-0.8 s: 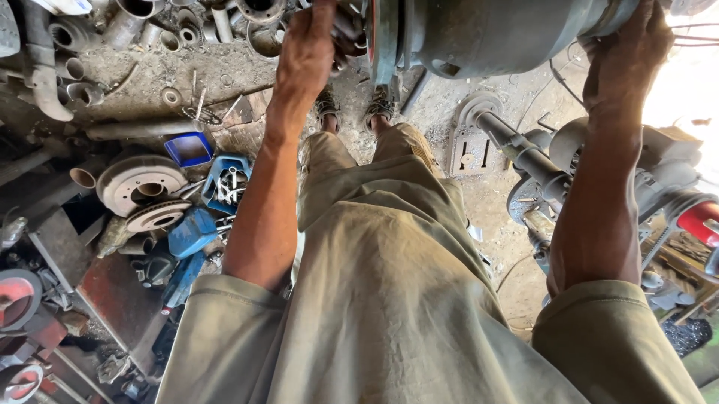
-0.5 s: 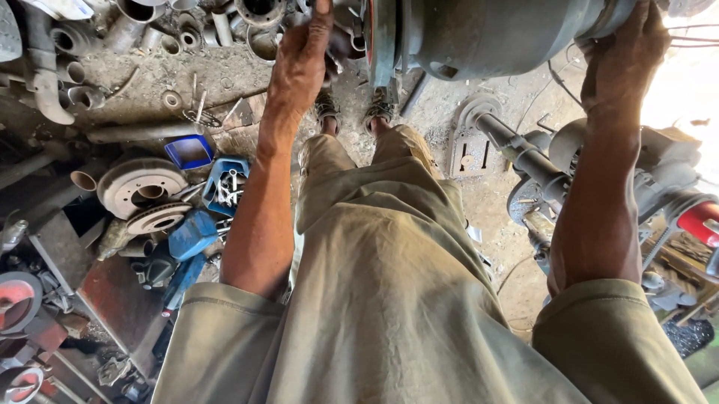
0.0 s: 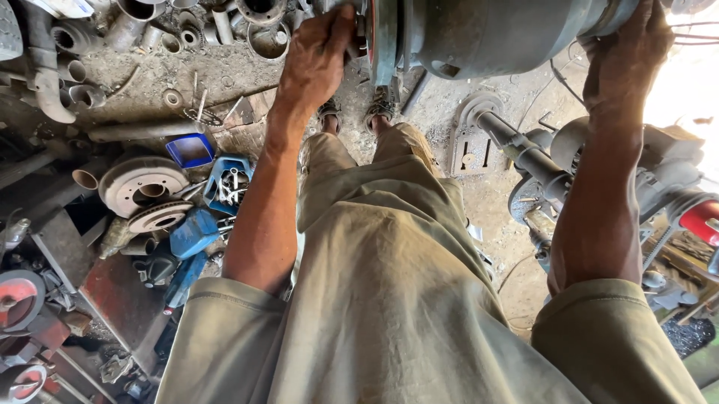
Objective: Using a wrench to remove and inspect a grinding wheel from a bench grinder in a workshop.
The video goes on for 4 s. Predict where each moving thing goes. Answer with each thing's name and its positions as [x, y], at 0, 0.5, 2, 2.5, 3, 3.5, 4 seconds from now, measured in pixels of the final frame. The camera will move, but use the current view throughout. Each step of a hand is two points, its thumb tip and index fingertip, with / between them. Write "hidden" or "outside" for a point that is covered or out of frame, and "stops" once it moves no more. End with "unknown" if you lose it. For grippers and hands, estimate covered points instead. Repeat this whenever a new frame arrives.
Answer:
metal wrench: [358, 31] hidden outside outside outside outside outside
left hand: [346, 15]/[356, 43] [355, 23]/[365, 3] [359, 24]/[361, 18] [351, 14]/[358, 13] [362, 15]/[360, 10] [353, 9]/[359, 29] [352, 2]/[367, 28]
right hand: outside/[621, 2] outside/[618, 2] [629, 11]/outside [628, 3]/[621, 5] outside outside outside

